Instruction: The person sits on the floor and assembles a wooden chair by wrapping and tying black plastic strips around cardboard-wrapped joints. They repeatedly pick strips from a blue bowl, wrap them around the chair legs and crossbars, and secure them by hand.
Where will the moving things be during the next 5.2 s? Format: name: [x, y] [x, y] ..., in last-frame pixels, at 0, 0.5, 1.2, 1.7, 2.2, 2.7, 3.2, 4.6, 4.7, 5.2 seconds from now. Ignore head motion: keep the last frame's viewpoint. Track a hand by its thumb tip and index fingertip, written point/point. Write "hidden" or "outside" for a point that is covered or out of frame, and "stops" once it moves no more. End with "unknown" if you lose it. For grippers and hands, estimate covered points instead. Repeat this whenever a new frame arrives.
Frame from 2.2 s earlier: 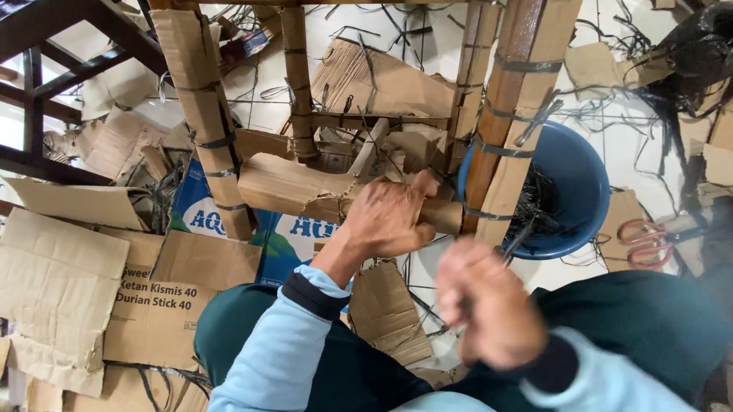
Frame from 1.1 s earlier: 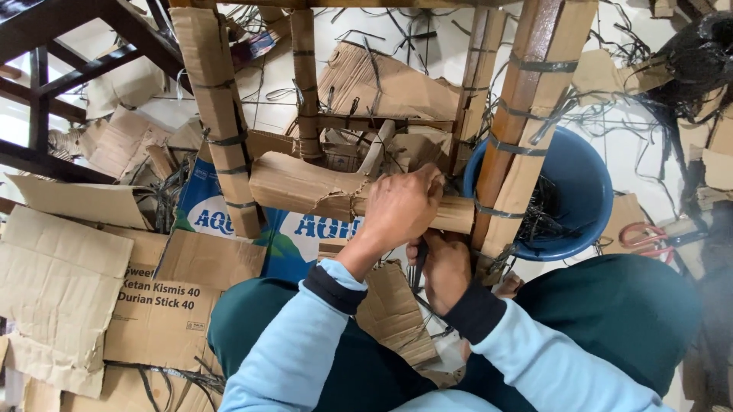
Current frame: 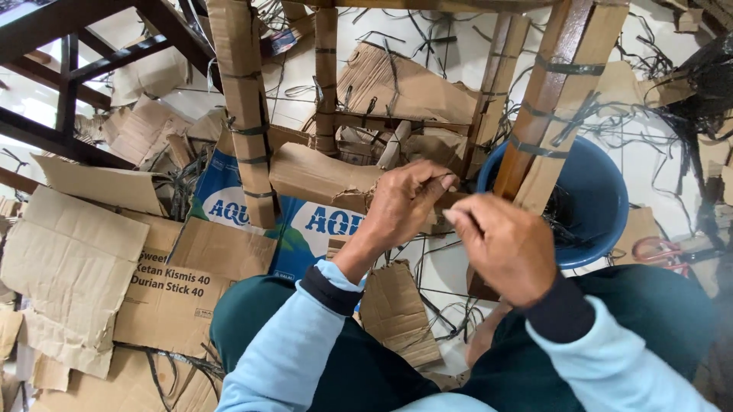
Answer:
black plastic strip: [450, 195] [444, 174] [424, 183] [438, 180] [442, 185] [440, 187] [444, 187] [442, 181] [444, 182] [433, 269]
left hand: [446, 181]/[452, 186] [444, 197]/[445, 189] [433, 164]/[430, 174] [438, 179]/[450, 172] [440, 176]/[445, 173] [441, 179]/[449, 176] [438, 187]/[441, 186] [434, 180]/[439, 178] [441, 187]/[446, 183] [447, 233]/[440, 188]
right hand: [454, 213]/[455, 216] [442, 172]/[451, 167] [436, 208]/[438, 187] [445, 190]/[435, 208] [446, 189]/[436, 205] [439, 202]/[433, 207] [446, 196]/[442, 205] [445, 198]/[452, 179] [440, 199]/[445, 180] [430, 280]/[427, 265]

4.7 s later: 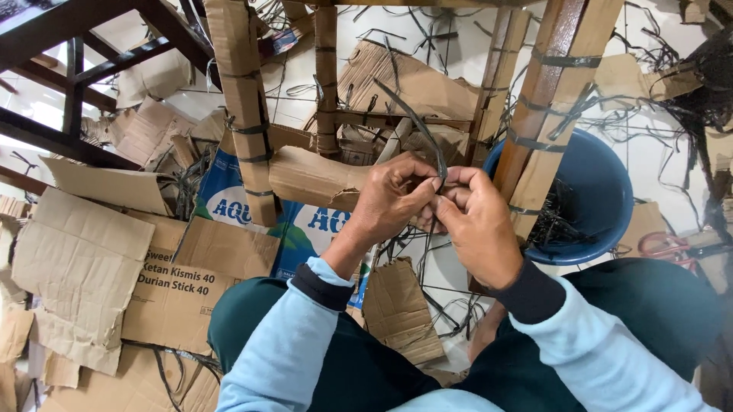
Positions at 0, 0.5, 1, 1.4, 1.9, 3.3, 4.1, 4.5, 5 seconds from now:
black plastic strip: [442, 179] [433, 266] [418, 272] [430, 247] [431, 231] [469, 202] [440, 209] [438, 210] [448, 203]
left hand: [439, 183]/[445, 180] [447, 230]/[440, 185] [427, 217]/[440, 189] [440, 219]/[442, 181] [454, 180]/[460, 182] [465, 214]/[467, 205] [439, 213]/[445, 189] [432, 211]/[440, 184] [437, 220]/[441, 211]
right hand: [438, 195]/[443, 176] [430, 277]/[427, 262] [424, 251]/[416, 243] [435, 223]/[431, 227] [432, 234]/[423, 231] [463, 209]/[476, 202] [450, 216]/[450, 214] [448, 216]/[446, 215] [452, 211]/[452, 213]

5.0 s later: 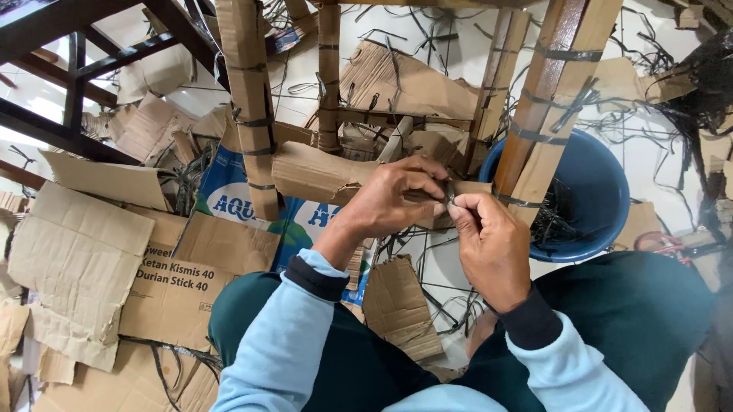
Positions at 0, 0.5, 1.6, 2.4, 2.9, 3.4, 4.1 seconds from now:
left hand: [440, 211]/[443, 202] [444, 192]/[442, 192] [441, 173]/[437, 175] [445, 173]/[441, 175] [463, 190]/[467, 190] [446, 196]/[451, 192] [445, 192]/[446, 191]
right hand: [454, 202]/[454, 204] [455, 227]/[457, 232] [467, 208]/[457, 214] [436, 248]/[429, 252] [479, 203]/[476, 227] [458, 162]/[466, 173] [461, 197]/[456, 183]

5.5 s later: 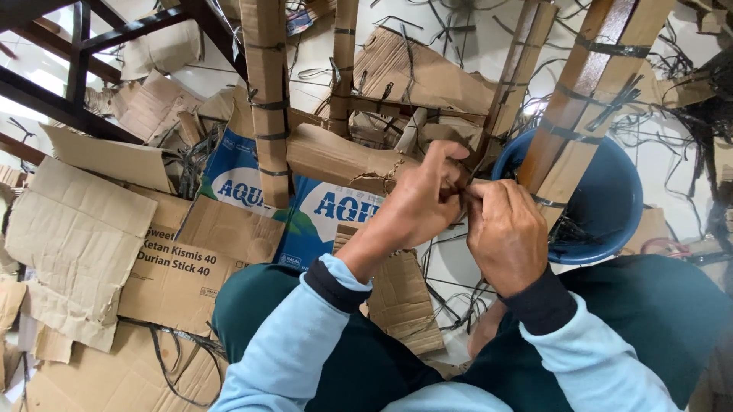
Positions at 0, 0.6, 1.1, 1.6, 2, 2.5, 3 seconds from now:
left hand: [455, 195]/[464, 151] [453, 200]/[467, 152] [452, 197]/[468, 155] [454, 188]/[457, 170] [455, 197]/[454, 195] stops

